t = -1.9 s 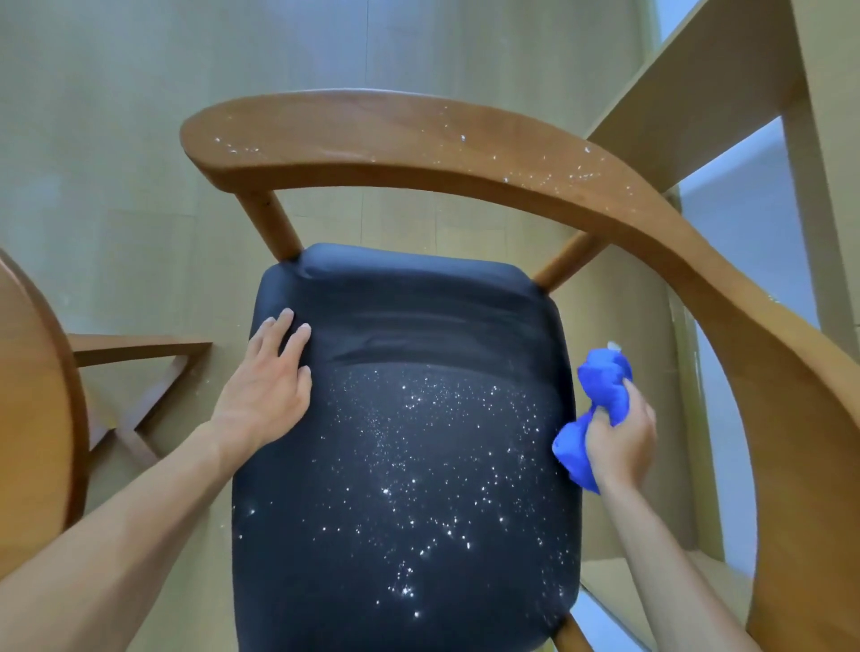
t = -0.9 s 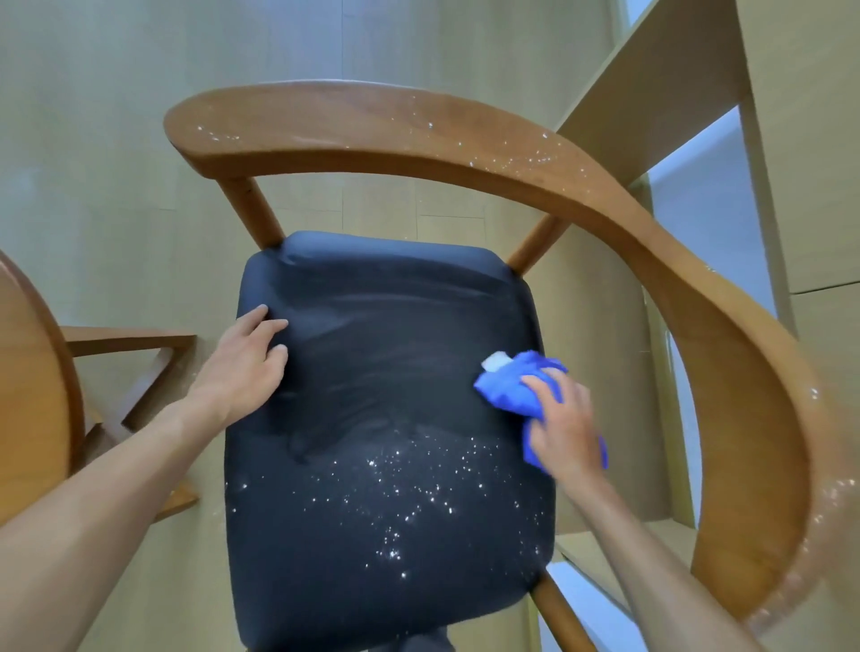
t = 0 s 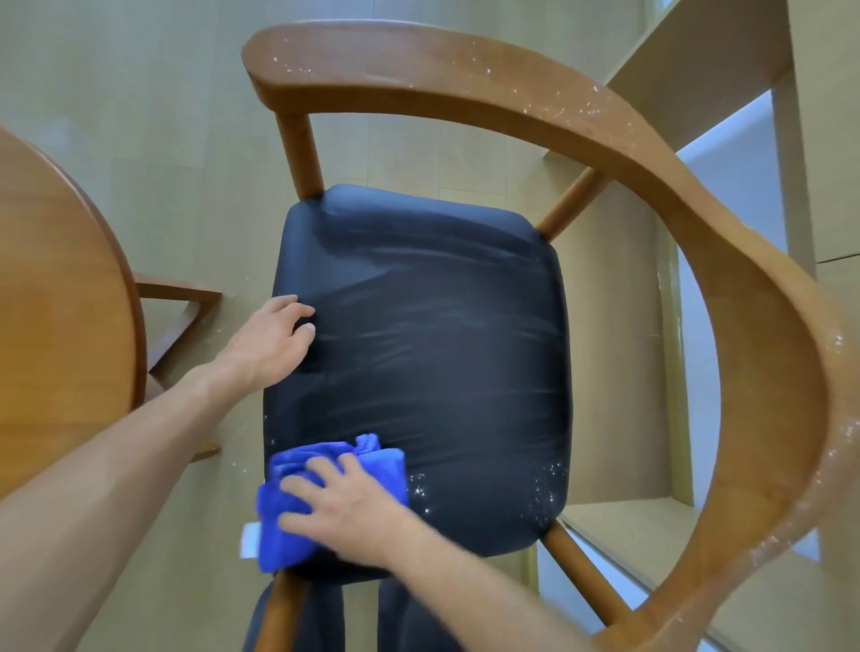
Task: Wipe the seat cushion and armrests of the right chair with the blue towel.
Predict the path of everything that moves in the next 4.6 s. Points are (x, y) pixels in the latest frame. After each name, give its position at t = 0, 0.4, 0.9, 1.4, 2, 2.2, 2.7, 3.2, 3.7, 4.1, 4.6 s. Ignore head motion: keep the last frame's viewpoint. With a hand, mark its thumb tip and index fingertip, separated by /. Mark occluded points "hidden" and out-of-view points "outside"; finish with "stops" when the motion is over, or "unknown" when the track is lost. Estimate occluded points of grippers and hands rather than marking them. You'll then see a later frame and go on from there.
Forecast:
blue towel: (329, 495) (588, 455) (266, 494) (457, 310) (395, 385) (395, 389) (433, 360) (490, 317) (570, 202) (670, 77) (630, 103)
left hand: (305, 321)/(309, 306) (316, 334)/(317, 315) (295, 335)/(310, 313) (266, 324)/(280, 310) (327, 356)/(346, 342) (322, 350)/(335, 326) (404, 338)/(469, 267) (439, 299)/(458, 272) (527, 81)/(585, 44) outside outside
right hand: (336, 520)/(309, 522) (591, 458)/(600, 428) (247, 544)/(223, 511) (476, 320)/(476, 281) (398, 378)/(435, 333) (403, 403)/(423, 397) (481, 384)/(456, 358) (534, 328)/(536, 304) (673, 193)/(692, 126) (836, 3)/outside outside

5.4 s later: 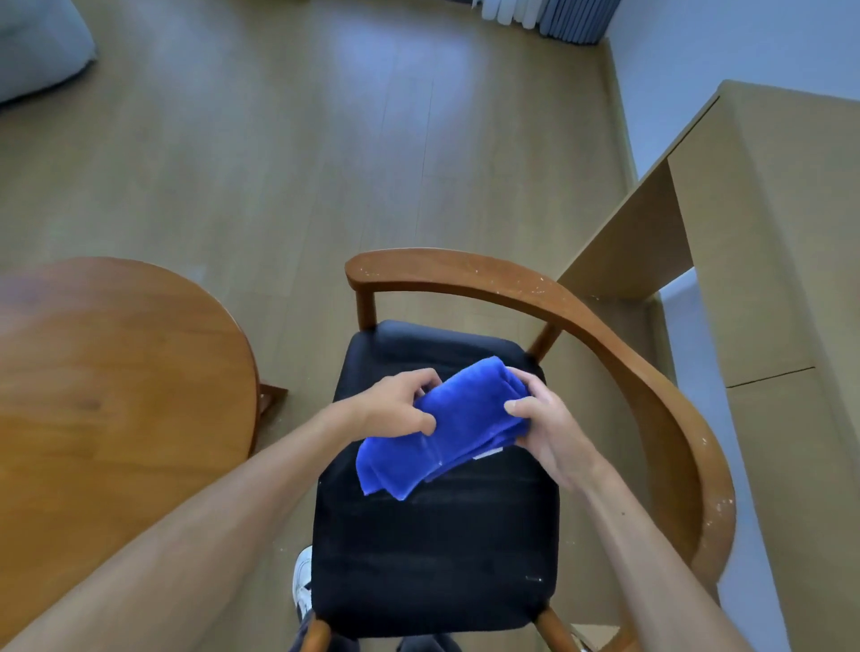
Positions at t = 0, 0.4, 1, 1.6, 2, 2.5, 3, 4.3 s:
blue towel: (447, 425) (489, 466) (486, 443) (385, 461) (505, 416) (402, 376) (360, 448) (387, 578)
left hand: (432, 424)/(444, 404) (478, 463)/(472, 446) (387, 422)/(388, 400) (355, 410)/(369, 387) (365, 431)/(376, 416) (310, 436)/(317, 424) (311, 389)/(311, 379) (350, 442)/(367, 409)
right hand: (497, 405)/(489, 376) (517, 430)/(530, 403) (458, 426)/(500, 406) (365, 463)/(359, 434) (503, 412)/(498, 383) (387, 385)/(384, 354) (334, 480)/(316, 472) (384, 579)/(363, 591)

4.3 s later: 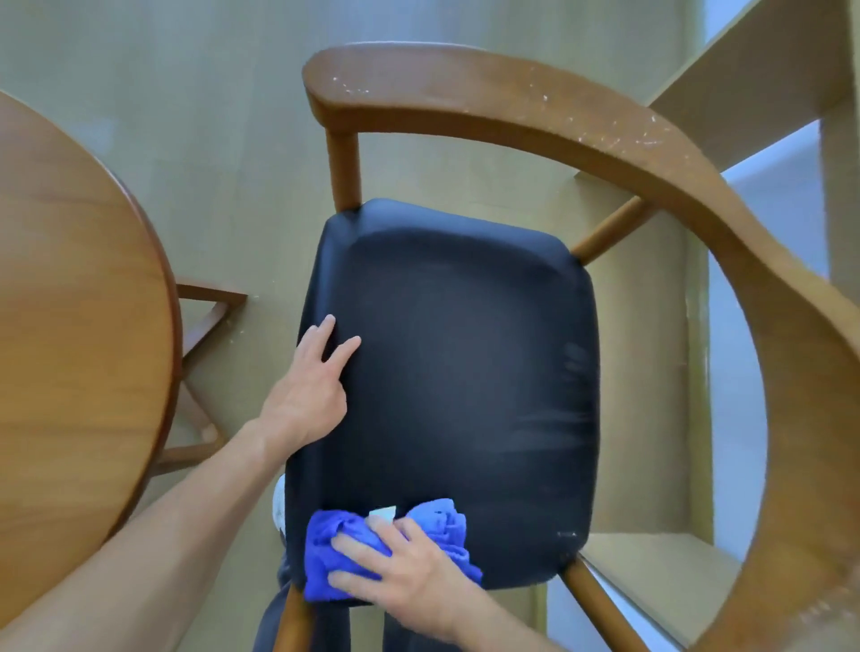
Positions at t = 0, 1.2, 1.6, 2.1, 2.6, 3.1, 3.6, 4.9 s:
blue towel: (387, 548) (524, 545) (694, 449) (392, 496) (583, 426) (394, 246) (585, 363) (433, 327)
left hand: (329, 376)/(352, 330) (340, 418)/(359, 350) (338, 417)/(357, 351) (336, 414)/(360, 348) (367, 412)/(371, 330) stops
right hand: (384, 551)/(356, 564) (530, 590)/(507, 605) (655, 456)/(629, 436) (400, 525)/(361, 497) (585, 402)/(621, 385) (376, 235)/(372, 195) (589, 382)/(583, 341) (418, 357)/(417, 318)

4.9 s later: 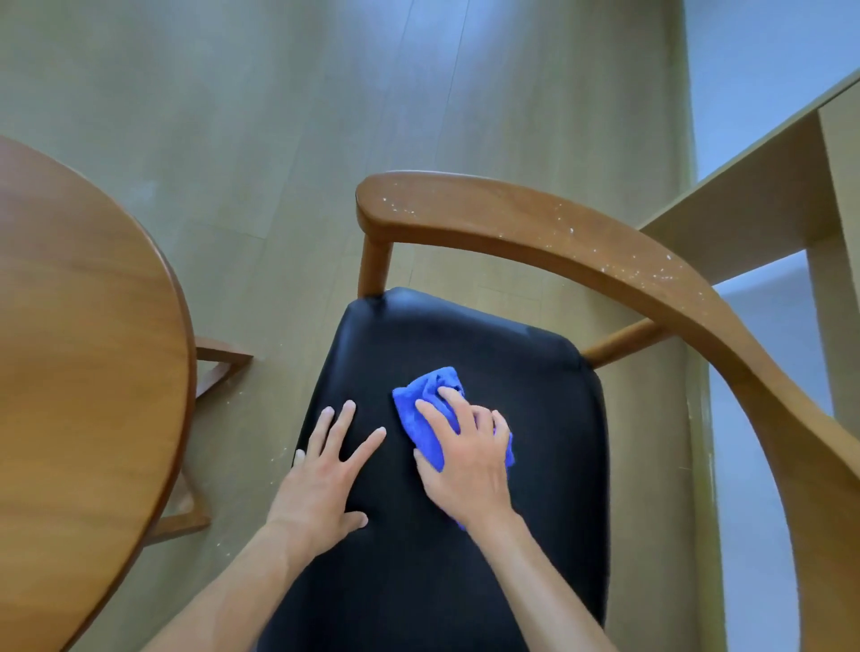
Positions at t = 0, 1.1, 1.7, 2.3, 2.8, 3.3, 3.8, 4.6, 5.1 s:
blue towel: (446, 423) (606, 252) (564, 226) (835, 462) (818, 472) outside outside outside outside
left hand: (368, 511)/(382, 422) (437, 201)/(420, 140) (491, 235)/(467, 168) (535, 241)/(519, 171) (717, 367)/(734, 303) outside outside outside outside
right hand: (429, 454)/(431, 412) (580, 214)/(607, 187) (537, 208)/(564, 184) (826, 397)/(854, 424) (857, 424)/(843, 402) outside outside outside outside

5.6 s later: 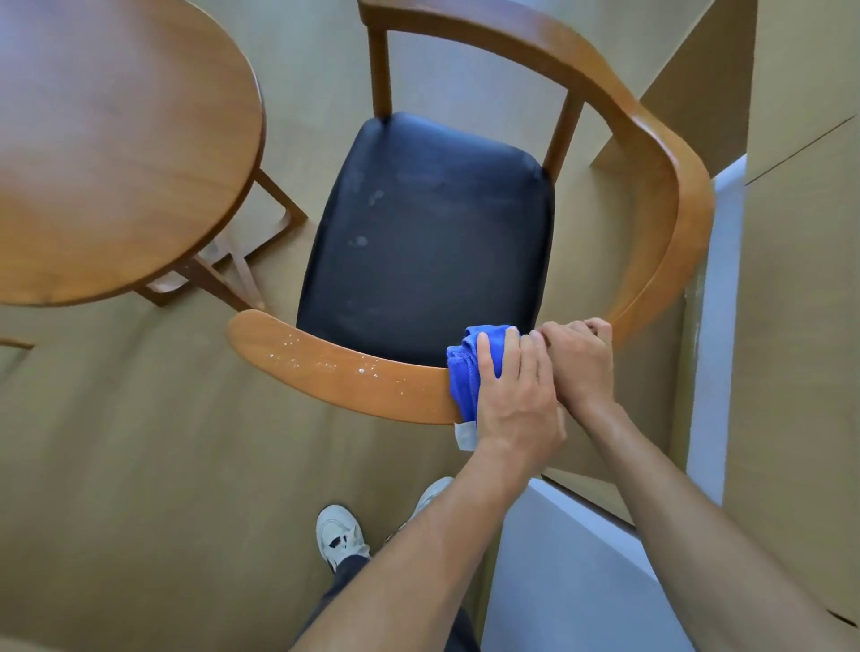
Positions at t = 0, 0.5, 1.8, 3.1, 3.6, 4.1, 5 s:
blue towel: (484, 376) (376, 393) (337, 382) (444, 394) (441, 396) (411, 388) (387, 379)
left hand: (536, 401)/(520, 344) (394, 404)/(415, 360) (352, 371)/(358, 334) (385, 339)/(381, 311) (311, 313)/(299, 290) (310, 317)/(301, 298) (301, 313)/(297, 304)
right hand: (544, 334)/(545, 354) (518, 332)/(518, 353) (497, 346)/(495, 371) (432, 365)/(453, 328) (422, 388)/(434, 360) (378, 356)/(399, 342) (344, 355)/(368, 331)

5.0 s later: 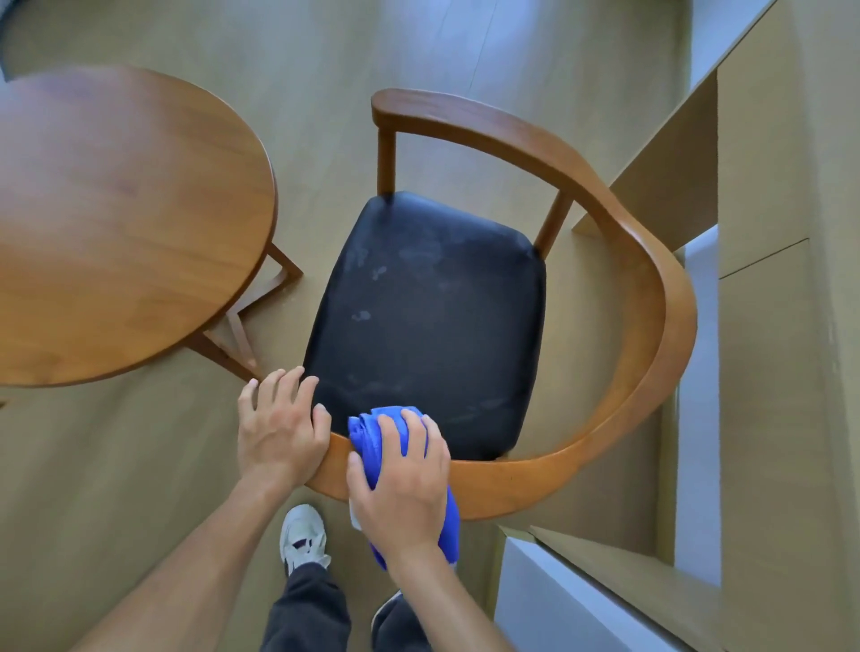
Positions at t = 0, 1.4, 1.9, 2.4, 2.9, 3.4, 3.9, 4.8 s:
blue towel: (399, 477) (440, 47) outside hidden hidden hidden outside outside
left hand: (313, 406)/(306, 391) (339, 19)/outside unknown
right hand: (358, 454)/(380, 426) (531, 55)/outside outside unknown

